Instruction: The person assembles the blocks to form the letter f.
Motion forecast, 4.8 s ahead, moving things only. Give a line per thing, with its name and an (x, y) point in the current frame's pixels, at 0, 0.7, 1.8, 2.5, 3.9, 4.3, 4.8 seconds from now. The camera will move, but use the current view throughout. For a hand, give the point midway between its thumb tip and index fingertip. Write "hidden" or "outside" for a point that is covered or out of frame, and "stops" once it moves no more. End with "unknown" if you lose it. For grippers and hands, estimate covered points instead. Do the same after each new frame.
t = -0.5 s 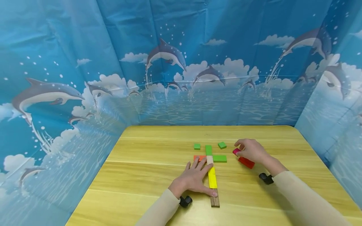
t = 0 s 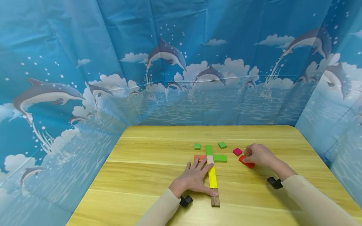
red rectangular block: (247, 162) (245, 162) (245, 160) (239, 148) (215, 138) (212, 138) (212, 138)
right hand: (250, 159) (248, 160) (247, 156) (242, 145) (219, 135) (217, 135) (216, 135)

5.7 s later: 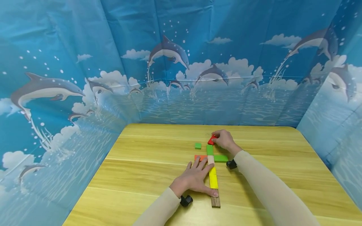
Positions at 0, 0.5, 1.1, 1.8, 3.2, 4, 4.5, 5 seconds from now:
small green square block: (198, 146) (198, 146) (198, 146) (198, 146) (198, 147) (200, 142) (206, 135) (215, 131)
right hand: (217, 136) (217, 137) (217, 136) (206, 139) (202, 148) (203, 141) (209, 135) (218, 130)

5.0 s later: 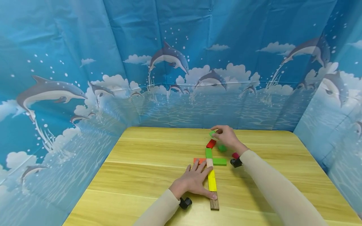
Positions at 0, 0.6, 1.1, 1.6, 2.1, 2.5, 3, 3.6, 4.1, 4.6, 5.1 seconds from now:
right hand: (217, 133) (224, 135) (224, 136) (222, 136) (222, 136) (224, 136) (226, 135) (227, 142) (227, 145) stops

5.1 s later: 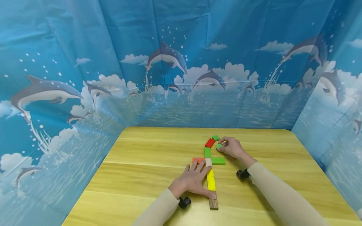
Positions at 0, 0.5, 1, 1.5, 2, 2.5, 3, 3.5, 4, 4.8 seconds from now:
small green square block: (219, 147) (221, 145) (225, 140) (224, 138) stops
right hand: (224, 146) (226, 143) (230, 139) (230, 136) (228, 135) (227, 136) (227, 136) (228, 135) (233, 134) (237, 147)

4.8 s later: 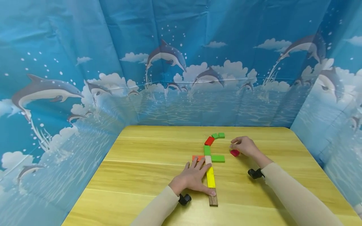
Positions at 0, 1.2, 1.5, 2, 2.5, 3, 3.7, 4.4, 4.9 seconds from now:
small magenta square block: (235, 153) (234, 152) (234, 152) (235, 152) (235, 148) (234, 146) (231, 142) (229, 138) (228, 139)
right hand: (236, 145) (236, 153) (236, 153) (238, 150) (238, 147) (238, 144) (236, 140) (235, 137) (234, 136)

